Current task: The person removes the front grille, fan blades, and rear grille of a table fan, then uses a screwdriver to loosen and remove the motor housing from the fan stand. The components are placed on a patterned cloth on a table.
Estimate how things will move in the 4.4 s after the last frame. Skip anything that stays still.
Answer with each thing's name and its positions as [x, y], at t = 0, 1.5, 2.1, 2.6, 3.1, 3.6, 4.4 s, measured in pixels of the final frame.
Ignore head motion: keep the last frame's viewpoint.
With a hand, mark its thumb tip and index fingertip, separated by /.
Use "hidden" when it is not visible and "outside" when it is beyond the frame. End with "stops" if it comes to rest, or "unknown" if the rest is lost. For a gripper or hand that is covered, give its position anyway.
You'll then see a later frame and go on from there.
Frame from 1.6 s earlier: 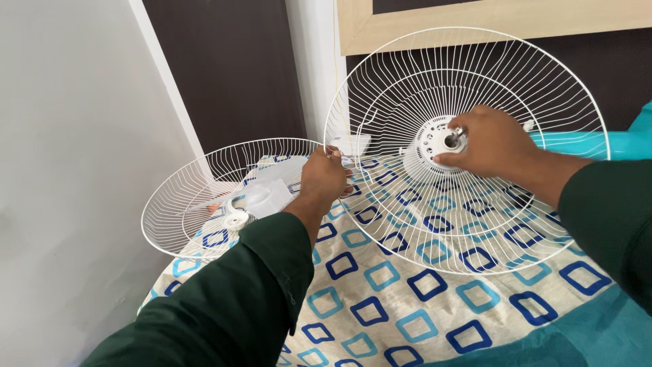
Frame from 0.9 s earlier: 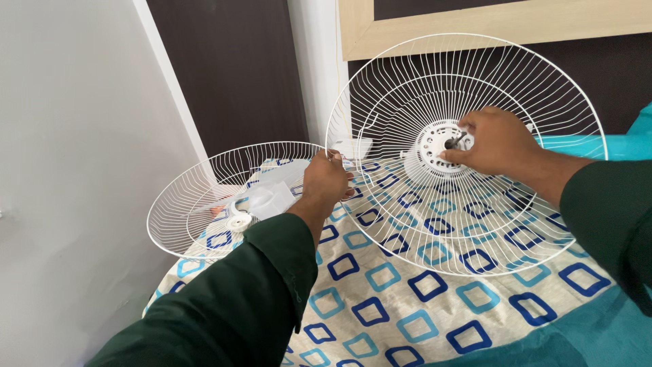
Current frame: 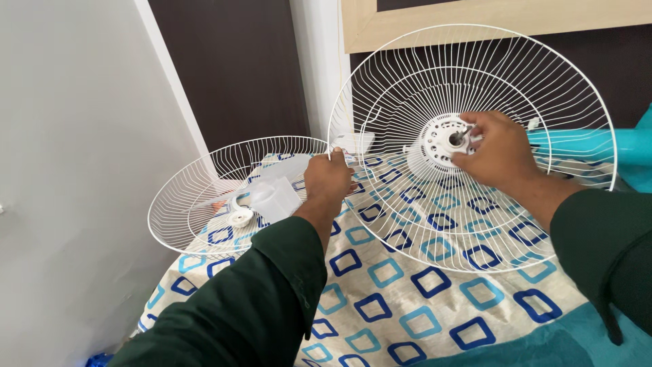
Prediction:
left hand: [338, 149]/[344, 163] [378, 208]/[374, 191] stops
right hand: [451, 161]/[462, 124] [454, 157]/[470, 127] [439, 145]/[471, 149] [458, 158]/[454, 130] [444, 158]/[468, 140] [444, 155]/[478, 143] [446, 161]/[460, 134]

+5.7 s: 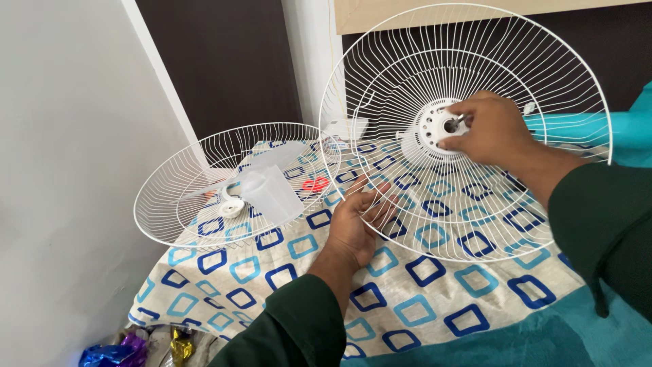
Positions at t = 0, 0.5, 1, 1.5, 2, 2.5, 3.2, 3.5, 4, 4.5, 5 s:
right hand: [446, 146]/[450, 115] [443, 144]/[448, 119] [446, 146]/[450, 121] [437, 147]/[455, 117] [438, 146]/[465, 117] [437, 147]/[461, 109] [437, 145]/[466, 112] [450, 139]/[449, 114] [439, 149]/[455, 115] [436, 145]/[457, 111] [446, 146]/[442, 103]

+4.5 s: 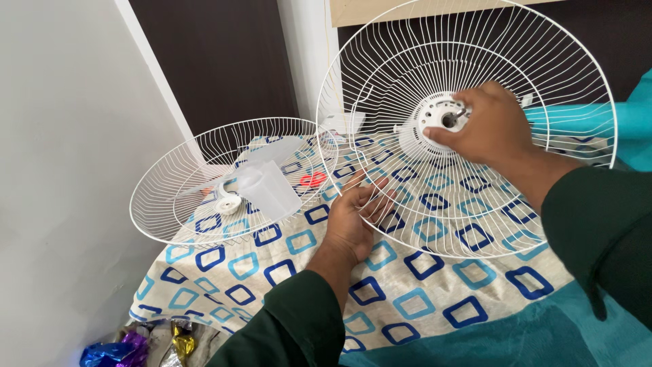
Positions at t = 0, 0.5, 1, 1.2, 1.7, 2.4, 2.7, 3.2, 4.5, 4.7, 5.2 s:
white wire rear grille with perforated hub: [457, 123] [459, 124] [458, 123] [458, 123] [459, 124] [459, 125] [458, 126] [466, 131] [481, 199] [483, 204] [470, 172]
white plastic ring lock nut: [452, 120] [454, 120] [453, 120] [453, 120] [454, 120] [457, 119] [462, 119] [461, 135] [464, 190] [467, 198] [527, 139]
left hand: [368, 189]/[362, 171] [368, 189]/[364, 171] [368, 189]/[362, 171] [367, 189]/[362, 172] [367, 189]/[362, 171] [358, 186]/[363, 172] [356, 184]/[361, 173] [351, 182]/[362, 170] [352, 223]/[365, 216] [350, 228]/[365, 220] [330, 203]/[348, 197]
right hand: [436, 139]/[457, 103] [445, 139]/[441, 96] [451, 137]/[447, 93] [437, 141]/[464, 105] [438, 143]/[461, 105] [446, 131]/[463, 105] [452, 124]/[460, 106] [446, 142]/[448, 129] [448, 184]/[466, 181] [451, 188]/[465, 189] [512, 122]/[516, 122]

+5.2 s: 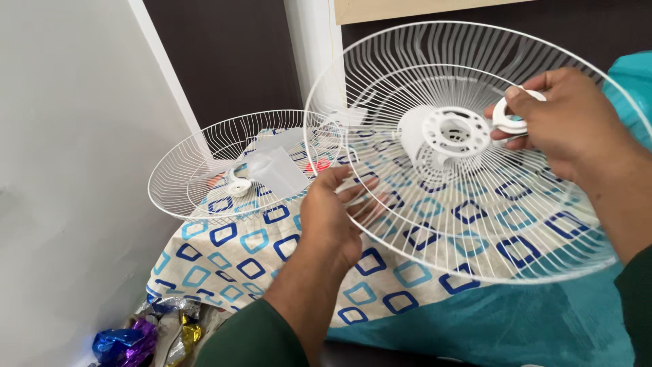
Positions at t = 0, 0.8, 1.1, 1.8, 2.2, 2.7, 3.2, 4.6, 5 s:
white wire rear grille with perforated hub: [467, 141] [356, 90] [376, 96] [430, 85] [396, 105] [388, 121] [402, 107] [278, 157] [272, 158]
white plastic ring lock nut: [517, 112] [417, 119] [427, 122] [465, 113] [436, 129] [419, 145] [438, 134] [315, 161] [299, 175]
translucent three-blade fan propeller: [262, 163] [262, 163] [262, 157] [263, 142] [245, 72] [358, 118] [383, 103] [265, 150] [262, 150]
round white blade cap: [239, 188] hidden hidden hidden hidden hidden hidden [219, 200] [198, 191]
left hand: [340, 173]/[355, 171] [256, 135]/[268, 143] [262, 123]/[287, 143] [296, 160]/[259, 152] [286, 113]/[251, 94] [319, 108]/[305, 105] [242, 198]/[244, 189] [176, 213]/[177, 227] [189, 216]/[193, 226]
right hand: [503, 97]/[508, 98] [507, 86]/[501, 108] [465, 122]/[442, 126] [495, 114]/[485, 116] [469, 130]/[456, 133] [456, 143]/[443, 142] [474, 133]/[459, 133] [339, 136]/[328, 148] [332, 142]/[354, 142]

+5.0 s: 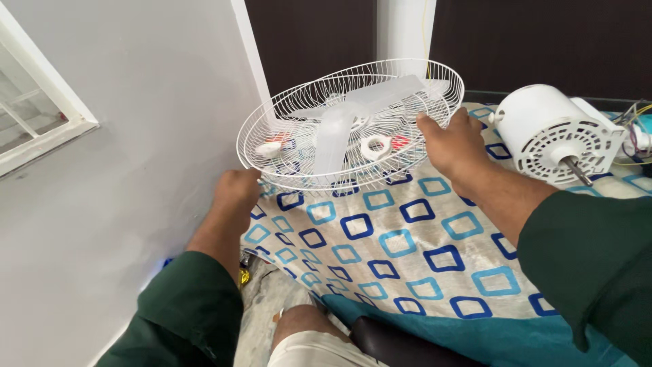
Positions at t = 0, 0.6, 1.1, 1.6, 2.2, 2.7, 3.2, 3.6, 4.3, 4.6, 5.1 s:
white plastic ring lock nut: [376, 147] [353, 163] stops
translucent three-blade fan propeller: [339, 114] [330, 120] stops
left hand: [256, 172]/[258, 182] [261, 175]/[259, 186] [260, 168]/[246, 179] [256, 168]/[230, 165] [256, 160]/[219, 153] [408, 147]/[405, 127] [574, 183]/[574, 195] [574, 167]/[582, 177] [541, 180]/[551, 194] [596, 237]/[581, 216] [625, 254]/[607, 276]
right hand: [422, 116]/[443, 119] [409, 140]/[444, 135] [408, 144]/[447, 107] [412, 145]/[438, 121] [430, 195]/[437, 167] [542, 221]/[545, 212] outside outside outside outside [642, 223]/[609, 218]

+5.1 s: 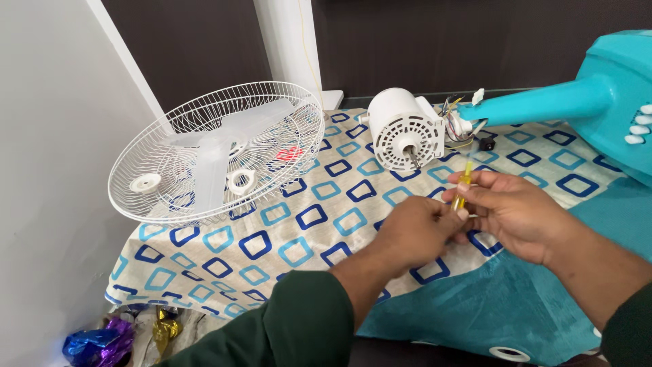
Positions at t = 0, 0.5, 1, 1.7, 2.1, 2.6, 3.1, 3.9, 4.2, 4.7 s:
yellow-handled screwdriver: [465, 181] [488, 189] [488, 187] [489, 189] [457, 181] [435, 172] [434, 177] [437, 175] [436, 163] [427, 151]
white fan motor housing: [403, 129] [402, 123] [401, 113] [399, 128] [403, 124] [400, 119] stops
left hand: [458, 210]/[455, 230] [411, 161]/[414, 155] [406, 147]/[407, 131] [407, 179]/[400, 164] [399, 153]/[380, 124] [421, 165]/[390, 105] [423, 165]/[390, 106] stops
right hand: [468, 183]/[452, 183] [488, 174]/[475, 176] [488, 174]/[470, 175] [485, 175]/[471, 177] [459, 168]/[436, 174] [443, 162]/[420, 167] [438, 163]/[418, 171] [434, 161]/[421, 168] [434, 156]/[430, 160] [430, 161]/[426, 163]

